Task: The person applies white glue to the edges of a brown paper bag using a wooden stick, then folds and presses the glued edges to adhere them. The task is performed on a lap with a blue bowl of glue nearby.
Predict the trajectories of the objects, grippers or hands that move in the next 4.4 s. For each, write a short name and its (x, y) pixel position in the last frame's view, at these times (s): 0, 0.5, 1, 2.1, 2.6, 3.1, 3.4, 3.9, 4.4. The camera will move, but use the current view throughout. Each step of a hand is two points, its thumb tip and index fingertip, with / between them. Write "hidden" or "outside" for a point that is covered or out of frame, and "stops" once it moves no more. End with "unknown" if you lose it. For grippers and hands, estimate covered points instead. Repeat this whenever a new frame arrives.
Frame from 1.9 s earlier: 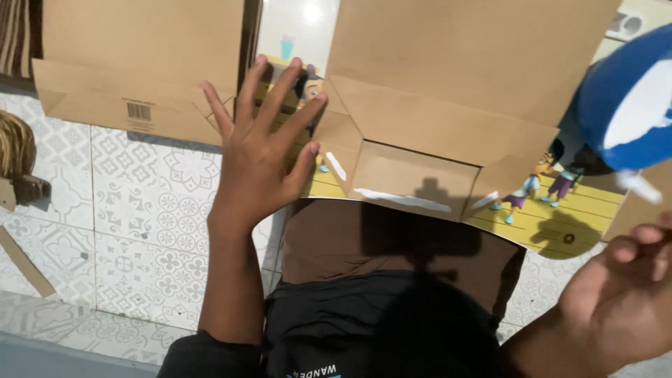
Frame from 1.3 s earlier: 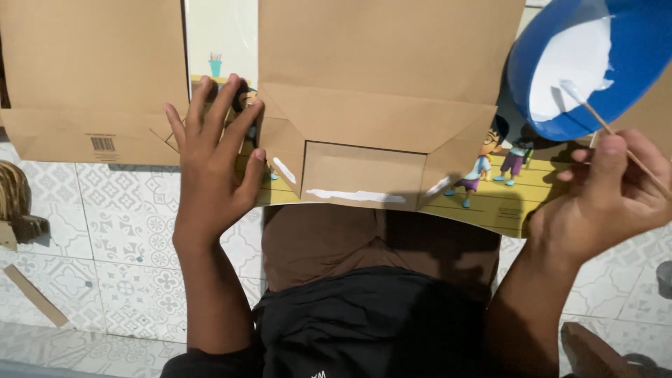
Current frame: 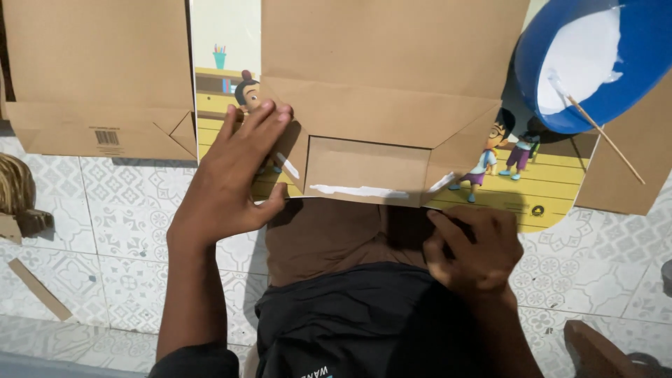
brown paper bag: (383, 89) (386, 90) (386, 75) (388, 64) (389, 63) (391, 62) (388, 62) (394, 60) (395, 63)
left hand: (278, 187)/(285, 114) (297, 186)/(278, 109) (291, 148)/(274, 104) (317, 180)/(306, 125) (322, 169)/(314, 115) (323, 164)/(307, 103) (321, 178)/(289, 114) (324, 176)/(288, 113) (342, 161)/(337, 105)
right hand: (439, 232)/(433, 214) (447, 224)/(441, 202) (396, 212)/(387, 204) (319, 183)/(323, 126) (327, 189)/(327, 127) (327, 197)/(322, 133) (324, 196)/(319, 135) (330, 187)/(355, 122) (343, 188)/(377, 121)

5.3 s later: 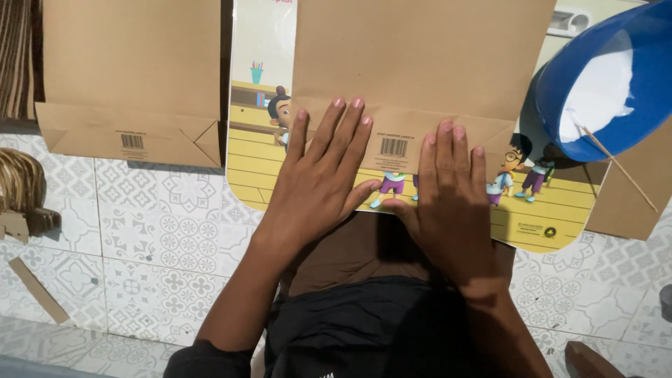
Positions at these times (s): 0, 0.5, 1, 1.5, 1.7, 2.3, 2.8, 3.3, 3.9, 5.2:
brown paper bag: (415, 79) (405, 78) (404, 78) (403, 79) (404, 79) (397, 80) (397, 80) (402, 80) (401, 82) (410, 80)
left hand: (382, 180)/(364, 116) (390, 180)/(390, 122) (393, 183)/(383, 120) (419, 192)/(437, 140) (424, 189)/(447, 141) (430, 187)/(447, 138) (433, 191)/(447, 138) (431, 191)/(447, 141) (434, 195)/(449, 141) (360, 197)/(334, 128)
right hand: (381, 199)/(429, 137) (389, 207)/(436, 150) (395, 213)/(440, 158) (401, 218)/(447, 164) (404, 222)/(448, 171) (406, 229)/(449, 178) (417, 235)/(458, 189) (394, 222)/(439, 166) (418, 230)/(459, 188) (328, 218)/(354, 150)

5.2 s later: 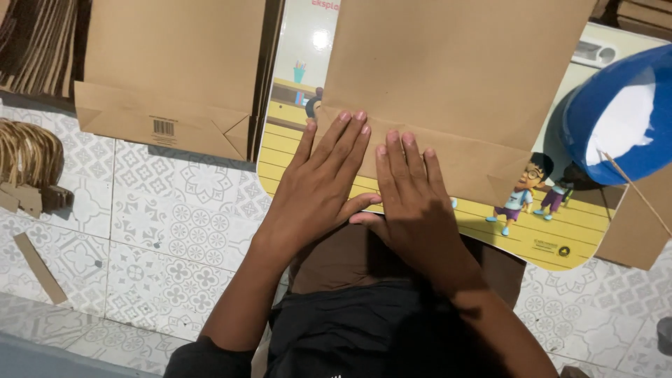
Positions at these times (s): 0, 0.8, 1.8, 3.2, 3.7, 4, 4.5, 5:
left hand: (383, 197)/(365, 126) (354, 207)/(340, 140) (332, 206)/(320, 161) (439, 200)/(459, 152) (443, 204)/(462, 150) (445, 202)/(461, 149) (402, 181)/(376, 118) (400, 182)/(367, 113)
right hand: (348, 215)/(382, 150) (326, 216)/(353, 143) (329, 215)/(353, 146) (411, 224)/(459, 170) (438, 241)/(487, 195) (440, 236)/(494, 192) (383, 212)/(444, 147) (423, 192)/(500, 149)

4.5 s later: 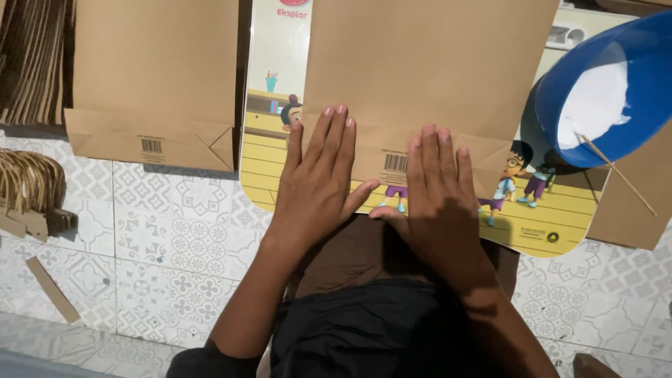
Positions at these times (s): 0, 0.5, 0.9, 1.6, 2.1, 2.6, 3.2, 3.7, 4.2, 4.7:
brown paper bag: (418, 84) (417, 85) (418, 86) (417, 84) (431, 67) (417, 83) (121, 106) (96, 105) (112, 99) (114, 100)
left hand: (379, 179)/(347, 119) (379, 180)/(338, 116) (379, 180)/(379, 116) (438, 190)/(450, 139) (344, 129)/(313, 89) (317, 114)/(292, 91) (72, 156)/(11, 136) (15, 121)/outside (48, 107)/(17, 95) (44, 113)/outside
right hand: (363, 211)/(417, 142) (402, 188)/(472, 139) (409, 205)/(469, 152) (425, 235)/(470, 189) (478, 182)/(531, 150) (494, 181)/(499, 153) (254, 166)/(266, 119) (180, 143)/(188, 93) (188, 149)/(184, 111) (174, 188)/(161, 149)

